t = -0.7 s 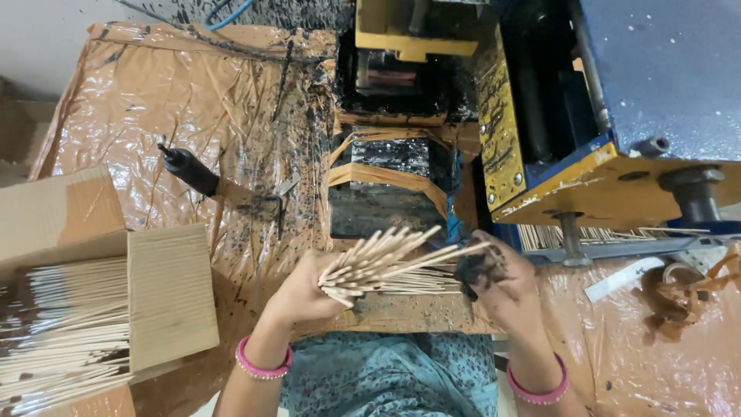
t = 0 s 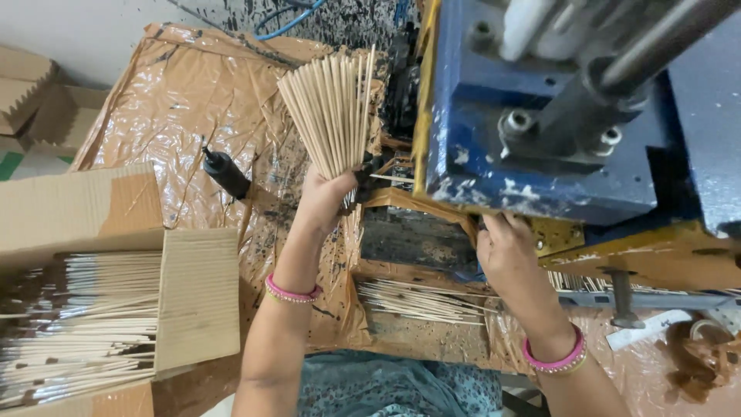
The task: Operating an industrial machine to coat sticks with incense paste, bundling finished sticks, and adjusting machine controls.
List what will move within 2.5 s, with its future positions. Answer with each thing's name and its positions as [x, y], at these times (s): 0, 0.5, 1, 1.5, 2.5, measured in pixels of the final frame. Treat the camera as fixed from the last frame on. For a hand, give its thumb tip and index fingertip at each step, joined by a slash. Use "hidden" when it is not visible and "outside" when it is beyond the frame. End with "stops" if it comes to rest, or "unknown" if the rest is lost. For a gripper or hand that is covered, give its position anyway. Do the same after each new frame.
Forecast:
bundle of wooden sticks: [330, 122] [268, 179] [354, 231] [333, 110] [399, 261]
single wooden stick: hidden hidden [440, 273] [423, 175] hidden
left hand: [353, 180]/[358, 157] [311, 223]/[316, 209] [356, 285]/[368, 270] [358, 172]/[365, 151] [378, 302]/[395, 280]
right hand: [487, 224]/[480, 197] [558, 265]/[562, 257] [489, 281]/[493, 260] [491, 217]/[478, 187] [499, 302]/[500, 288]

